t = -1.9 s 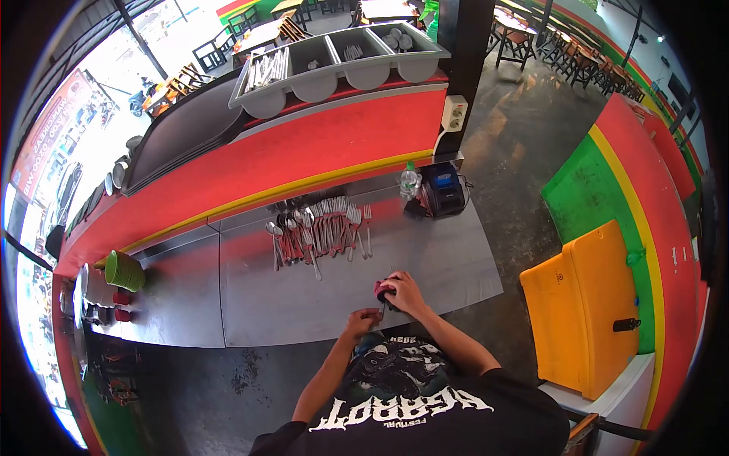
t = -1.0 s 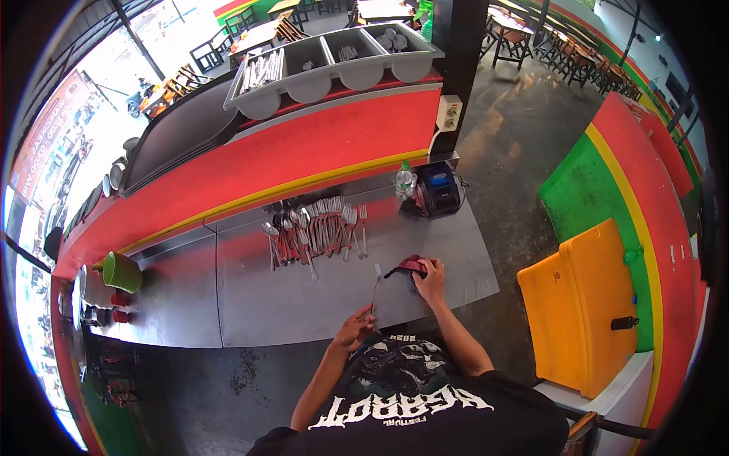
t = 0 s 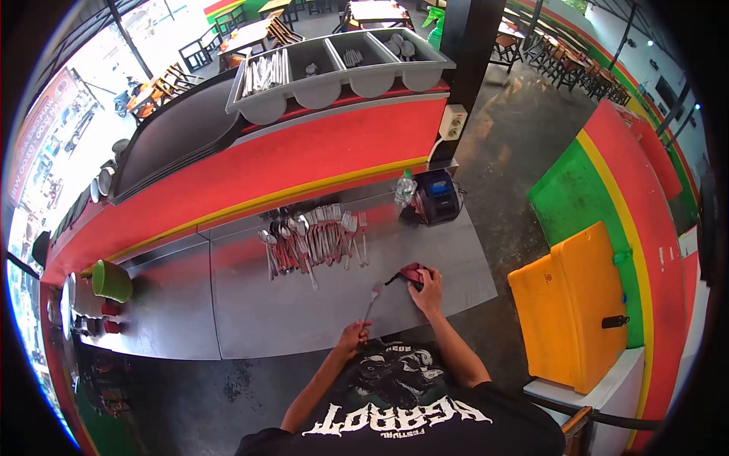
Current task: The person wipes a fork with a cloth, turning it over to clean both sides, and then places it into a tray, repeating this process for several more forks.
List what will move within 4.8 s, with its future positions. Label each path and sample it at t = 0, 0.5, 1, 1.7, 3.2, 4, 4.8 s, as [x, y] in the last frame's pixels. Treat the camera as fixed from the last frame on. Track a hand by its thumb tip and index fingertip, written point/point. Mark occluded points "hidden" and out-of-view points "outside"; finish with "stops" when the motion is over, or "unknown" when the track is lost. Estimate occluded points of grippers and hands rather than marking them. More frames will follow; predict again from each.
red and dark gray cloth: [410, 275] [400, 285] [343, 312] [381, 277] [375, 277] [354, 295] [368, 275]
metal fork: [371, 303] [369, 300] [368, 296] [363, 301] [356, 301] [351, 304] [341, 260]
left hand: [361, 320]/[370, 324] [355, 314]/[359, 328] [352, 312]/[358, 315] [347, 317]/[348, 333] [338, 316]/[340, 332] [344, 310]/[347, 325] [321, 280]/[332, 298]
right hand: [410, 283]/[416, 270] [401, 294]/[408, 282] [348, 319]/[348, 307] [387, 286]/[390, 276] [380, 282]/[384, 272] [356, 302]/[357, 290] [370, 280]/[384, 271]

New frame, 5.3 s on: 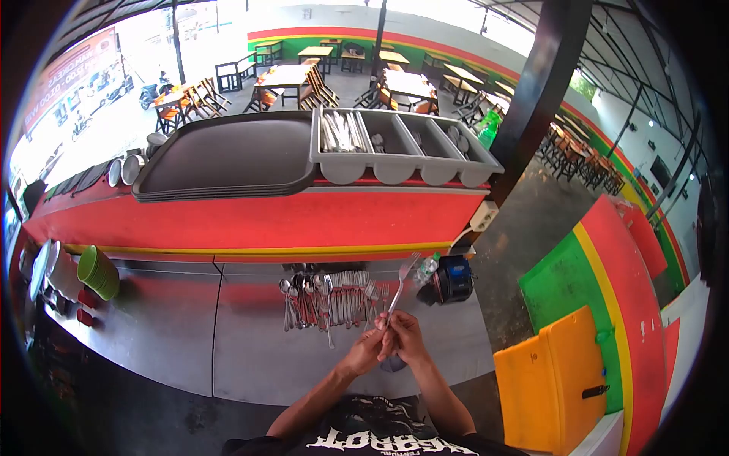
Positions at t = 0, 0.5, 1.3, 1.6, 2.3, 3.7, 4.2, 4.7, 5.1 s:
red and dark gray cloth: [393, 361] [393, 361] [393, 361] [393, 361] [400, 344] [400, 310] [407, 314] [400, 316] [405, 307]
metal fork: [398, 293] [434, 201] [426, 169] hidden hidden hidden hidden hidden hidden
left hand: [379, 325]/[386, 342] [432, 231]/[438, 255] [421, 173]/[428, 192] [371, 328]/[369, 333] [387, 323]/[380, 314] [385, 325]/[382, 318] [384, 325]/[381, 323] stops
right hand: [393, 314]/[382, 314] [438, 226]/[429, 234] [429, 174]/[430, 170] [375, 330]/[380, 320] [396, 348]/[400, 342] [395, 325]/[394, 316] [395, 325]/[396, 320] [394, 327]/[393, 319] [394, 320]/[405, 298]

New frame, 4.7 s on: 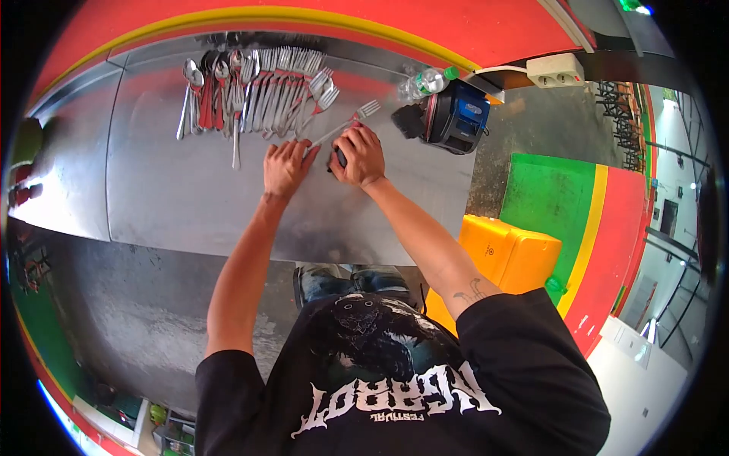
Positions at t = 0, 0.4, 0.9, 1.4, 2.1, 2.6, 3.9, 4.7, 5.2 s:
red and dark gray cloth: [343, 150] [353, 143] [370, 181] [363, 186] [358, 193] [372, 214] [369, 216] [326, 224] [340, 205]
metal fork: [341, 128] [343, 125] [342, 129] [349, 137] [348, 145] [333, 187] [302, 202] [313, 212] [302, 219]
left hand: [315, 147]/[308, 146] [315, 148]/[310, 147] [325, 157]/[315, 153] [324, 159]/[318, 158] [337, 176]/[333, 168] [325, 213]/[326, 210] [282, 235]/[285, 236] [312, 238]/[312, 237] [287, 242]/[288, 241]
right hand: [335, 157]/[338, 145] [338, 149]/[367, 120] [349, 193]/[372, 162] [350, 191]/[364, 164] [354, 190]/[361, 164] [370, 188]/[375, 175] [371, 188]/[372, 178] [332, 211]/[330, 196] [338, 187]/[341, 174]

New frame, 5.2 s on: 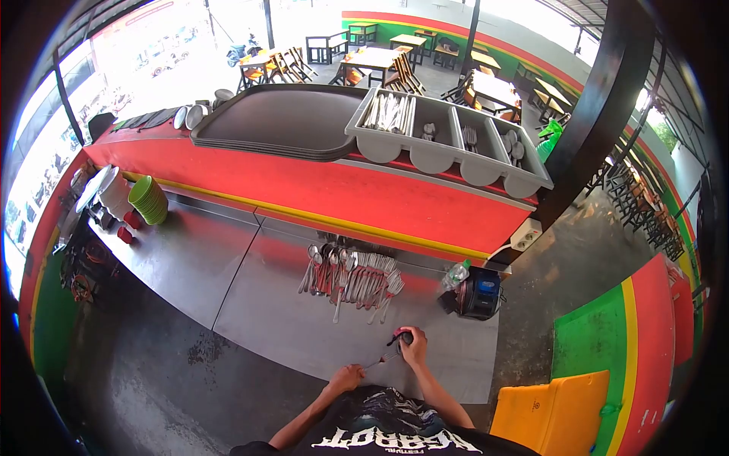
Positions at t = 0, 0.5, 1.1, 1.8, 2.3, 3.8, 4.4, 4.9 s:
red and dark gray cloth: [403, 337] [392, 359] [398, 348] [407, 331] [375, 347] [392, 326] [395, 329] [408, 344]
metal fork: [374, 364] [378, 362] [383, 361] [383, 343] [386, 338] [379, 347] stops
left hand: [362, 372]/[362, 374] [382, 367]/[383, 364] [379, 371]/[371, 371] [371, 354]/[374, 358] [372, 353]/[373, 365] [367, 355]/[364, 366] [369, 354]/[369, 350] [368, 357]/[363, 362]
right hand: [401, 338]/[404, 328] [392, 358]/[391, 348] [398, 349]/[401, 338] [402, 333]/[401, 326] [377, 352]/[377, 343] [389, 328]/[394, 320] [392, 328]/[398, 322] [405, 338]/[409, 337]

